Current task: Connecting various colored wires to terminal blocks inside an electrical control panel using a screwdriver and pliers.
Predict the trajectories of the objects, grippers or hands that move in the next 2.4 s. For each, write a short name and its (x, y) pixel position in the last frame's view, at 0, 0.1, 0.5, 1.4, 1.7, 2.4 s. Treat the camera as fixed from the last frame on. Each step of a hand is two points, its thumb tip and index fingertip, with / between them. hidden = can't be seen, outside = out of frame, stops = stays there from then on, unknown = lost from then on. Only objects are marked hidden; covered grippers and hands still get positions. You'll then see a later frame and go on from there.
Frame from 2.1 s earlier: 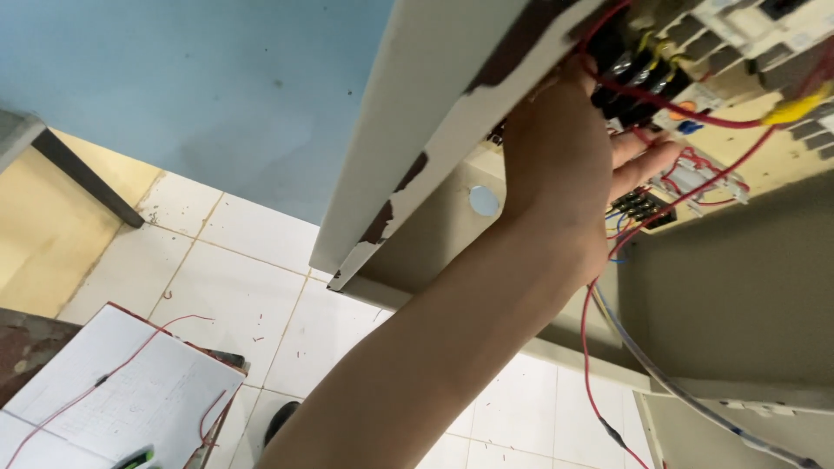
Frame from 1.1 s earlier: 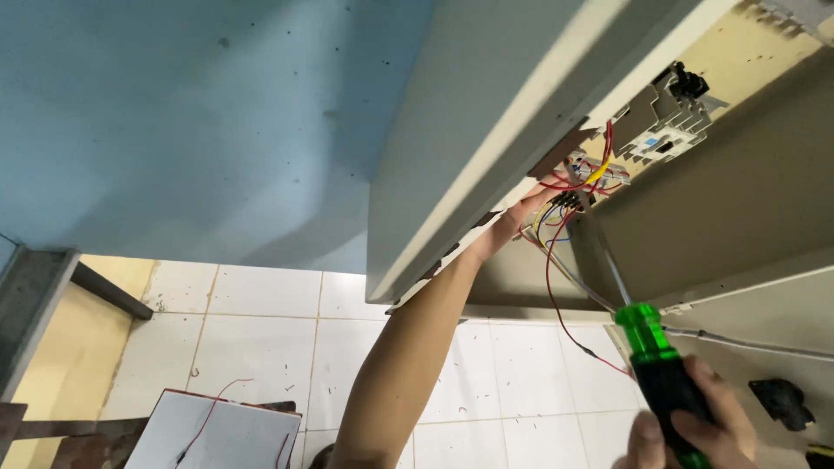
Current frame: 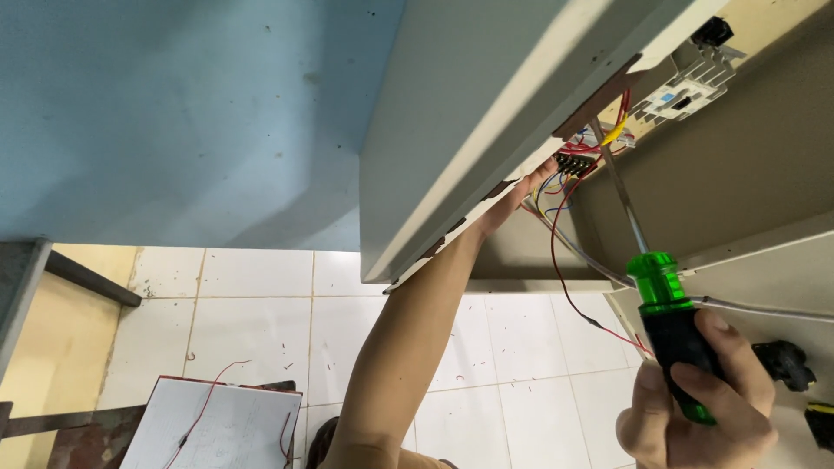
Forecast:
green and black screwdriver: (658, 283) (659, 281) (664, 282) (678, 274) (671, 275) (691, 272)
left hand: (534, 156)/(535, 121) (486, 143)/(519, 137) (501, 147)/(527, 137) (479, 152)/(516, 158) (479, 148)/(531, 159) (489, 169)/(546, 176)
right hand: (665, 367)/(700, 376) (667, 368)/(703, 377) (668, 374)/(705, 377) (686, 356)/(757, 346) (672, 351)/(747, 331) (745, 319)/(745, 275)

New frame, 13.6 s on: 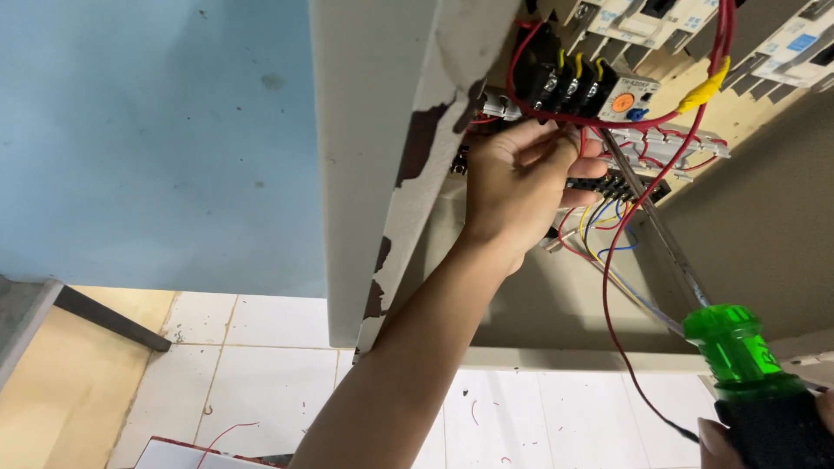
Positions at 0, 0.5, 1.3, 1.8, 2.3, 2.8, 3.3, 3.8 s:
green and black screwdriver: hidden hidden (712, 338) (678, 348) (661, 344) (680, 332) (673, 350) (716, 348)
red wire: (571, 120) (580, 130) (623, 145) (637, 141) (583, 157) (528, 158) hidden hidden
left hand: (573, 137)/(589, 139) (578, 139)/(590, 137) (571, 148)/(609, 155) (568, 145)/(600, 137) (559, 158)/(585, 162) (561, 162)/(575, 147) unknown

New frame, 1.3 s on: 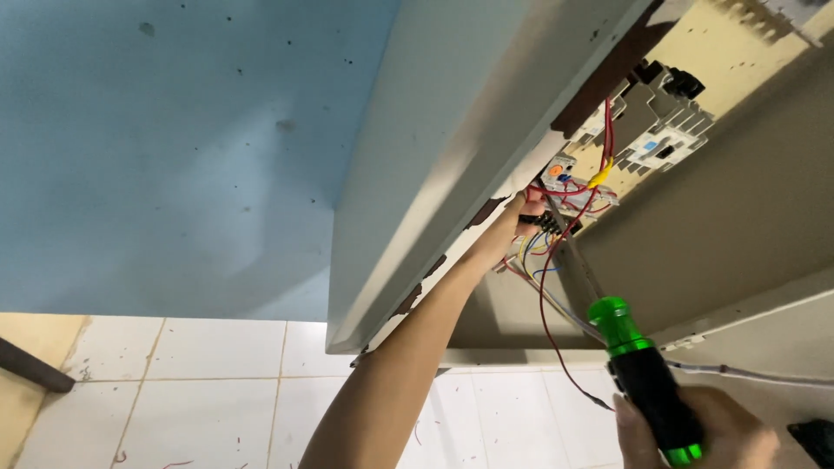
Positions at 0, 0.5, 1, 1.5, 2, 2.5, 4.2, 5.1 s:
green and black screwdriver: (618, 328) (599, 332) (588, 335) (600, 323) (598, 331) (621, 327) hidden (612, 327)
red wire: (554, 193) (565, 193) (526, 200) (491, 201) hidden hidden hidden (482, 205)
left hand: (518, 193)/(544, 199) (518, 192)/(539, 187) (509, 200)/(528, 204) (515, 205)/(525, 195) unknown
right hand: (624, 396)/(639, 402) (594, 386)/(652, 387) (659, 359)/(594, 374) (644, 350)/(606, 363) (627, 358)/(597, 343) (677, 359)/(626, 343) (636, 366)/(636, 325) (609, 355)/(627, 333)

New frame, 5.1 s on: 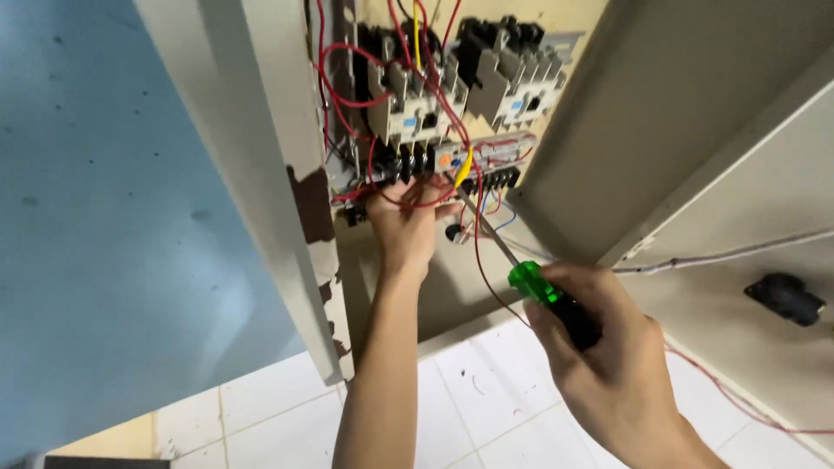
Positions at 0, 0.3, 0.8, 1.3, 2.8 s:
green and black screwdriver: (530, 281) (531, 283) (537, 293) (538, 291) (544, 318)
left hand: (439, 185)/(444, 183) (436, 182)/(441, 181) (436, 190)/(441, 184) (432, 198)/(438, 198) (430, 202)/(426, 209)
right hand: (533, 307)/(545, 282) (567, 289)/(548, 276) (536, 332)/(541, 276) (539, 337)/(540, 285) (569, 341)/(551, 296)

